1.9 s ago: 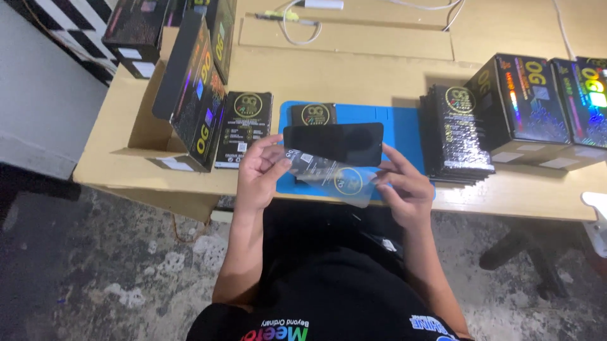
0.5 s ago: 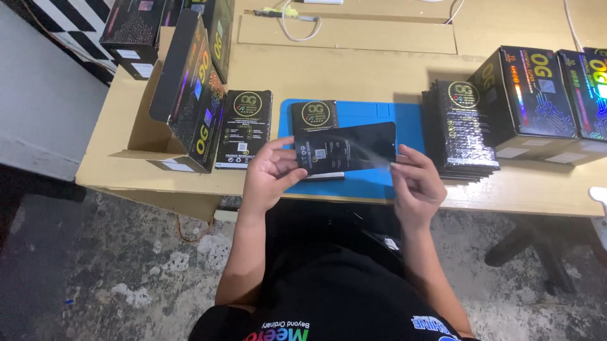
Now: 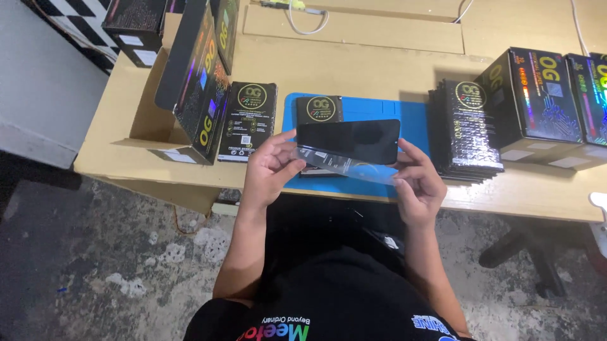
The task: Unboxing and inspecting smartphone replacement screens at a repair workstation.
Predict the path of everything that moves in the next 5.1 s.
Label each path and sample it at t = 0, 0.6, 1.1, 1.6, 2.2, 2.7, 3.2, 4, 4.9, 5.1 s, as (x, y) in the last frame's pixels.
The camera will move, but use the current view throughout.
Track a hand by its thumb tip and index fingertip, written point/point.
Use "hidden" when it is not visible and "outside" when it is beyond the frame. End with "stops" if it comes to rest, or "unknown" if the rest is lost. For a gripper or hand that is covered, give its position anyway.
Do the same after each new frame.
smartphone replacement screen with printed film and orange flex cable: (348, 143) (347, 144) (350, 147) (350, 148) (350, 146) (349, 151) (347, 158) (342, 167) (347, 177) (348, 176)
left hand: (301, 164)/(292, 133) (299, 165)/(294, 133) (301, 165)/(293, 136) (301, 165)/(295, 137) (301, 164)/(295, 135) (301, 166)/(294, 136) (308, 176)/(307, 138) (295, 152)/(303, 153) (301, 158)/(309, 161) (302, 159)/(310, 160)
right hand: (396, 177)/(394, 180) (396, 181)/(394, 184) (400, 169)/(398, 170) (400, 166)/(399, 166) (402, 166)/(401, 166) (406, 168)/(407, 164) (399, 171)/(398, 171) (395, 177)/(393, 178) (405, 164)/(400, 167) (406, 164)/(403, 167)

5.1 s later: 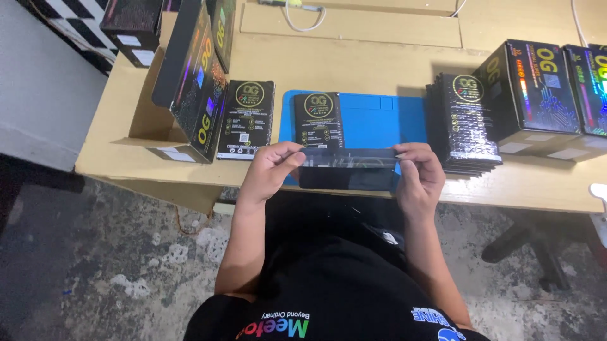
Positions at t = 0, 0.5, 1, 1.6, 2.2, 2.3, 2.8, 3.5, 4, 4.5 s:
smartphone replacement screen with printed film and orange flex cable: (347, 170) (350, 177) (346, 169) (336, 134) (317, 114) (314, 114) (321, 121) (334, 135) (334, 116) (350, 121)
left hand: (301, 154)/(308, 155) (314, 168)/(316, 170) (309, 161)/(312, 165) (297, 147)/(301, 143) (302, 155)/(297, 132) (301, 156)/(295, 133) (305, 162)/(300, 138) (310, 172)/(311, 147) (322, 162)/(315, 132) (335, 167)/(329, 135)
right hand: (405, 157)/(402, 160) (408, 158)/(406, 160) (412, 169)/(408, 175) (410, 160)/(405, 164) (376, 177)/(369, 179) (366, 181)/(361, 182) (316, 188)/(306, 151) (364, 155)/(381, 114) (346, 160)/(346, 133) (343, 159)/(342, 134)

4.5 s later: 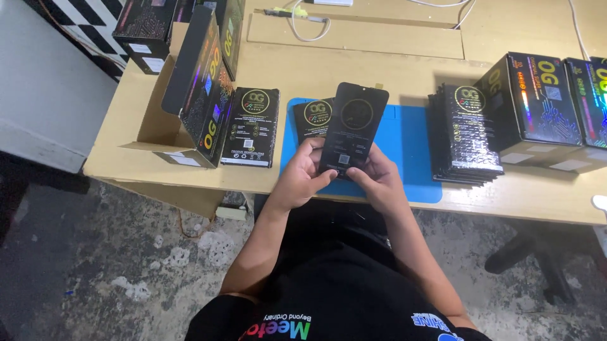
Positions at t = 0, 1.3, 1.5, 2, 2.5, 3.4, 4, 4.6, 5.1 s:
smartphone replacement screen with printed film and orange flex cable: (353, 130) (354, 133) (354, 132) (352, 134) (359, 141) (358, 143) (361, 133) (319, 124) (305, 122)
left hand: (338, 174)/(332, 143) (336, 176)/(336, 151) (333, 173)/(335, 149) (333, 170)/(335, 148) (332, 166)/(336, 149) (332, 167)/(340, 150) (335, 166)/(325, 132) (311, 156)/(315, 128) (308, 184)/(308, 128)
right hand: (345, 167)/(345, 142) (353, 165)/(343, 151) (347, 167)/(342, 154) (365, 161)/(346, 149) (352, 173)/(347, 167) (352, 169)/(346, 170) (358, 163)/(349, 155) (332, 187)/(321, 163) (329, 198)/(314, 176)

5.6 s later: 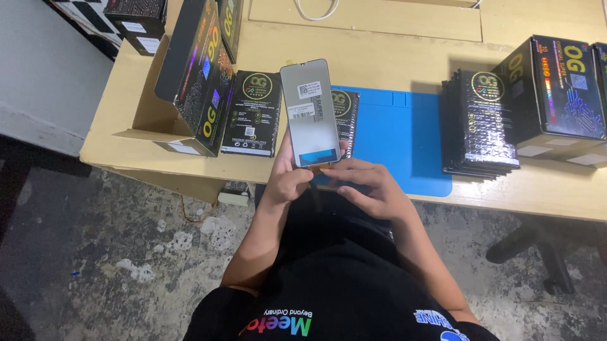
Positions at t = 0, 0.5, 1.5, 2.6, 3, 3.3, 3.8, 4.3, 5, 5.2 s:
left hand: (314, 182)/(314, 121) (315, 180)/(310, 114) (321, 182)/(305, 115) (328, 182)/(318, 120) (327, 185)/(313, 119) (320, 184)/(307, 119) (322, 184)/(314, 122) (325, 186)/(322, 129) stops
right hand: (338, 188)/(323, 172) (340, 186)/(326, 171) (348, 173)/(335, 164) (348, 170)/(337, 163) (353, 171)/(345, 164) (348, 176)/(337, 167) stops

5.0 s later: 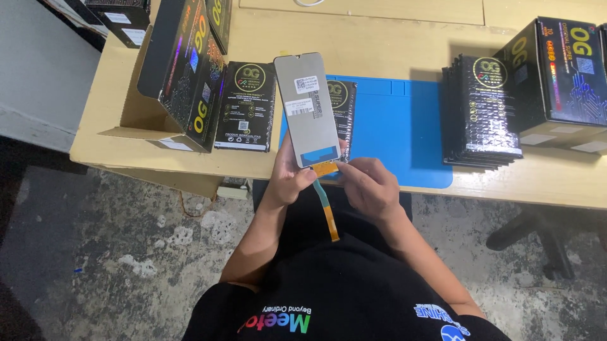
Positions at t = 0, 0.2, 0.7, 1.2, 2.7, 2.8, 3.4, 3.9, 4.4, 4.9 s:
left hand: (320, 182)/(318, 122) (320, 182)/(320, 123) (319, 185)/(317, 123) (304, 166)/(313, 119) (320, 162)/(317, 114) (321, 162)/(318, 114) (320, 164)/(318, 114) (319, 171)/(317, 117) (311, 177)/(308, 117) (318, 176)/(314, 119)
right hand: (345, 167)/(335, 163) (346, 167)/(335, 162) (346, 169)/(336, 167) (344, 171)/(334, 165) (343, 168)/(329, 163) (344, 169)/(330, 165) (342, 176)/(352, 177) (369, 150)/(370, 141) (365, 172)/(366, 173) (340, 186)/(317, 172)

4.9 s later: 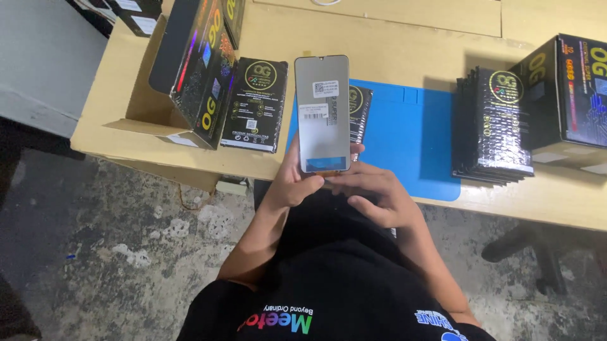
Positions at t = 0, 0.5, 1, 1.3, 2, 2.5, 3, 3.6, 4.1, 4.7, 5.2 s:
smartphone replacement screen with printed film and orange flex cable: (323, 115) (325, 114) (327, 112) (319, 107) (310, 103) (303, 101) (327, 108) (347, 127) (352, 130) (355, 134) (348, 126)
left hand: (328, 184)/(328, 125) (329, 185)/(329, 120) (328, 174)/(328, 116) (332, 169)/(322, 109) (332, 160)/(322, 106) (321, 146)/(320, 100) (333, 159)/(333, 113) (345, 186)/(348, 128) (348, 184)/(354, 129) (345, 182)/(351, 129) (343, 174)/(347, 126)
right hand: (350, 197)/(328, 180) (353, 201)/(330, 180) (359, 200)/(336, 177) (355, 202)/(333, 190) (353, 201)/(331, 191) (371, 198)/(354, 199) (379, 203)/(358, 193) (360, 196)/(360, 171) (363, 191)/(364, 167) (361, 190)/(361, 171) (363, 179)/(386, 137)

